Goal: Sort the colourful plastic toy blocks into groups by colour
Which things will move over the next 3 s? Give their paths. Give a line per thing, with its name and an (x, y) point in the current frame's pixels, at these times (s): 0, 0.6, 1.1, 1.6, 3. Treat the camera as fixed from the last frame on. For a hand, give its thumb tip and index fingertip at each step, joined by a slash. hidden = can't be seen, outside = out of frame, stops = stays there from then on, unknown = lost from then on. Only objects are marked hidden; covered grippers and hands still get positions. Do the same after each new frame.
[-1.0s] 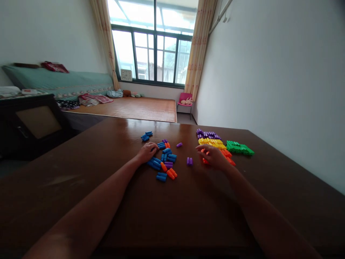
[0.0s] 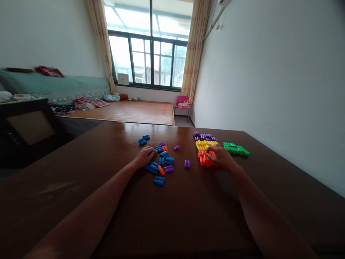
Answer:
blue double block: (169, 161) (170, 161) (221, 145) (235, 162) (239, 162)
blue block: (164, 155) (164, 155) (164, 155) (164, 155) (204, 146)
purple double block: (169, 169) (171, 169) (177, 171) stops
left hand: (155, 152)/(157, 154) (161, 152)/(164, 152) (160, 152)/(162, 152) (150, 149)/(151, 150) (150, 155)/(153, 156)
right hand: (208, 155)/(208, 154) (172, 163)/(169, 158) (220, 145)/(221, 143) (236, 161)/(240, 163) (204, 147)/(205, 146)

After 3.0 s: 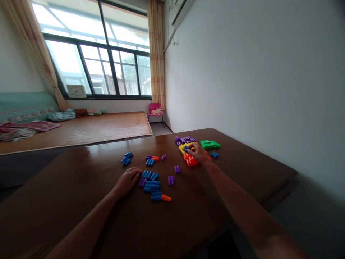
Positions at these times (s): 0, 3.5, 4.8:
blue triple block: (126, 161) (221, 152) (225, 154)
blue block: (188, 150) (220, 155) (220, 155)
left hand: (139, 174)/(142, 174) (125, 176)/(126, 174) (131, 180)/(135, 178)
right hand: (187, 151)/(188, 149) (223, 151)/(224, 152) (186, 168)/(182, 164)

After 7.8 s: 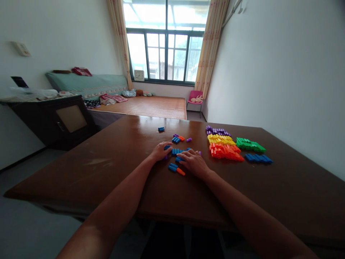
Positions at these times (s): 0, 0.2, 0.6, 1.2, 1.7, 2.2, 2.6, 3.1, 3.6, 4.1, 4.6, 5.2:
blue double block: (178, 160) (182, 159) (224, 141) (260, 157) (254, 162) stops
blue double block: (190, 150) (190, 150) (190, 150) (190, 150) (190, 150) (190, 150) (190, 151) (217, 137) (259, 153) (260, 156) hidden hidden
right hand: (181, 162)/(178, 156) (183, 163)/(180, 158) (222, 145)/(222, 138) (258, 158)/(262, 159) (251, 164)/(255, 163) (254, 149)/(252, 149) (188, 151)/(187, 146) (221, 137)/(221, 138) (263, 151)/(262, 152) (268, 154)/(267, 155) (257, 147)/(259, 146) (183, 156)/(175, 151)

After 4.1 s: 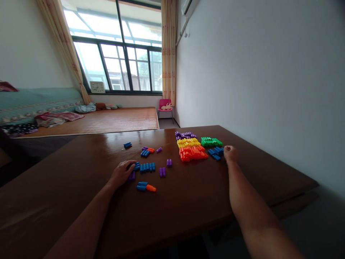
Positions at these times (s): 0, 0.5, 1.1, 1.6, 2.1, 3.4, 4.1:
blue double block: (151, 167) (151, 167) (150, 168) (161, 162) (226, 153) hidden hidden
blue triple block: (144, 168) (144, 168) (144, 168) (144, 168) (144, 168) (145, 168) (190, 141)
right hand: (225, 147)/(225, 148) (215, 144)/(217, 143) (154, 171)/(145, 168) (159, 162)/(161, 159) (227, 152)/(229, 153) (143, 172)/(141, 167) (189, 145)/(192, 140)

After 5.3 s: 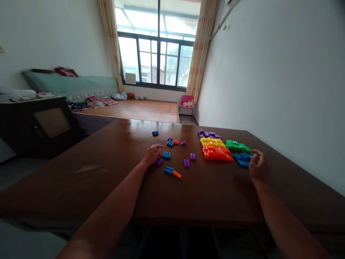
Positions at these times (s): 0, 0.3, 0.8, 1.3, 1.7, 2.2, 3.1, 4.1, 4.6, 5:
blue triple block: (170, 144) (170, 144) (170, 144) (170, 144) (170, 144) (170, 144) (170, 145) (252, 159) hidden hidden
blue triple block: (167, 155) (167, 155) (168, 154) (254, 146) (251, 158) (250, 159) hidden hidden hidden hidden
right hand: (255, 155)/(253, 151) (190, 156)/(189, 153) (167, 157)/(168, 149) (250, 148)/(254, 147) (248, 158)/(253, 157) (244, 157)/(248, 157) (172, 146)/(168, 145) (249, 159)/(256, 161) unknown

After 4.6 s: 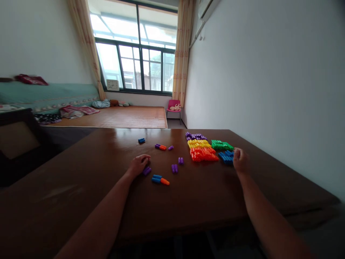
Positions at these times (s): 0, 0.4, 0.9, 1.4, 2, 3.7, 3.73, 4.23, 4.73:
blue double block: (156, 178) (156, 178) (156, 178) (156, 178) (156, 178) (157, 169) (158, 166) (210, 140) (240, 149)
blue double block: (142, 141) (142, 141) (141, 143) (157, 141) (242, 150) hidden hidden hidden hidden

